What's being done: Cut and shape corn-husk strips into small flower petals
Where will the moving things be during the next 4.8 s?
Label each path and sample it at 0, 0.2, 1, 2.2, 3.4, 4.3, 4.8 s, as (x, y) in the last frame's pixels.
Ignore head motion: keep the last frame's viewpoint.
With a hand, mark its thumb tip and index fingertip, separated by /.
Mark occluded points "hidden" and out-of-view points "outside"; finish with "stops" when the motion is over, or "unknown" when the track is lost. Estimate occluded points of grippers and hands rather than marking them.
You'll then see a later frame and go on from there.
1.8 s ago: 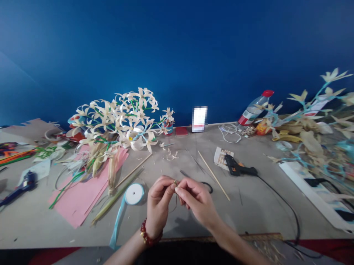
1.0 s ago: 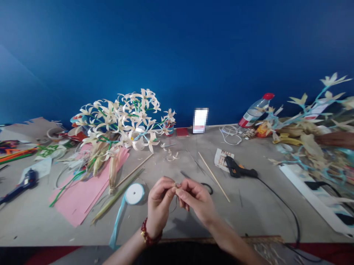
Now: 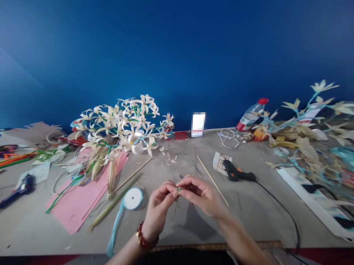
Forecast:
thin corn-husk strip: (178, 193) (180, 196) (182, 201) (181, 197) stops
left hand: (176, 192)/(176, 197) (180, 195)/(178, 202) (184, 199)/(182, 204) (181, 198)/(180, 206) (183, 199)/(182, 205) (181, 195)/(180, 198) (180, 194)/(179, 196)
right hand: (181, 190)/(178, 187) (181, 193)/(180, 194) (182, 197)/(185, 197) (182, 196)/(183, 195) (185, 194)/(185, 198) (185, 191)/(184, 195) (185, 191)/(182, 193)

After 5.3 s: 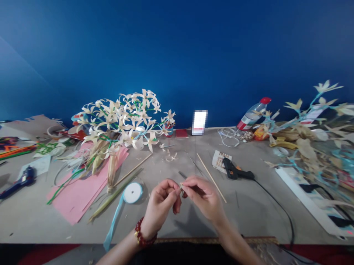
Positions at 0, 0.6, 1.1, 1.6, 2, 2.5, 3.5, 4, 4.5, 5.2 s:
thin corn-husk strip: (181, 189) (182, 192) (184, 197) (185, 196) (187, 194) (185, 192) (184, 192) (186, 196) (184, 190) (184, 187)
left hand: (179, 187)/(178, 193) (180, 189)/(178, 195) (182, 192)/(181, 196) (183, 191)/(181, 196) (182, 189)/(180, 195) (181, 188)/(181, 195) (182, 191)/(181, 195) (184, 193)/(183, 197) (183, 193)/(183, 195) (183, 190)/(183, 195)
right hand: (184, 187)/(182, 189) (184, 190)/(184, 193) (185, 192)/(183, 193) (186, 189)/(184, 192) (186, 186)/(185, 191) (186, 187)/(185, 190) (186, 191)/(186, 195) (185, 193)/(188, 195) (184, 187)/(186, 191) (186, 185)/(186, 188)

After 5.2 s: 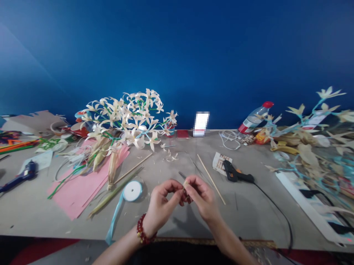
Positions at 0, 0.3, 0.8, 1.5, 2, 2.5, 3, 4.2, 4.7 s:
thin corn-husk strip: (184, 187) (184, 186) (183, 186) (184, 188) (185, 187) (184, 189) (182, 187) (181, 188) (180, 195)

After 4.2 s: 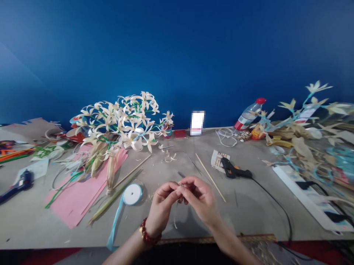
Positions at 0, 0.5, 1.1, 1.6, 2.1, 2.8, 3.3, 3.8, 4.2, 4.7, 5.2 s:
right hand: (181, 187)/(180, 186) (183, 187)/(180, 186) (184, 189)/(182, 189) (185, 188)/(183, 188) (185, 187)/(182, 188) (186, 185)/(183, 185) (186, 183)/(183, 184) (186, 180)/(186, 186) (186, 181)/(185, 186) (186, 183)/(185, 187) (187, 186)/(184, 186)

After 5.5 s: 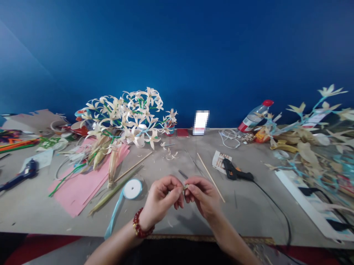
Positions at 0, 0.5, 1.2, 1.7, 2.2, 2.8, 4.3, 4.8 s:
left hand: (183, 186)/(181, 194) (180, 190)/(183, 194) (180, 189)/(183, 194) (181, 190)/(184, 195) (181, 191)/(183, 199) (182, 192)/(184, 200) (183, 195)/(186, 201) (182, 196)/(185, 201)
right hand: (189, 185)/(185, 185) (188, 184)/(185, 186) (188, 184)/(185, 186) (189, 184)/(186, 186) (189, 187)/(185, 187) (190, 188)/(186, 188) (192, 192)/(189, 191) (192, 191)/(188, 190)

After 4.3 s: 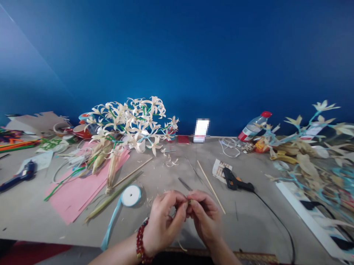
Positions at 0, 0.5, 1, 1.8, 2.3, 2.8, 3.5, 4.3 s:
thin corn-husk strip: (189, 202) (189, 202) (189, 201) (189, 203) (191, 206) (192, 209) (191, 196) (191, 200)
left hand: (183, 203)/(186, 210) (183, 205)/(186, 210) (183, 204)/(186, 209) (185, 205)/(187, 211) (187, 206)/(188, 215) (191, 206)/(189, 210) (191, 200)/(190, 205) (193, 201)/(189, 206)
right hand: (193, 201)/(189, 200) (192, 200)/(189, 199) (193, 201)/(188, 201) (194, 203)/(192, 203) (197, 204)/(194, 206) (199, 198)/(197, 201) (194, 197)/(194, 200) (193, 198)/(191, 200)

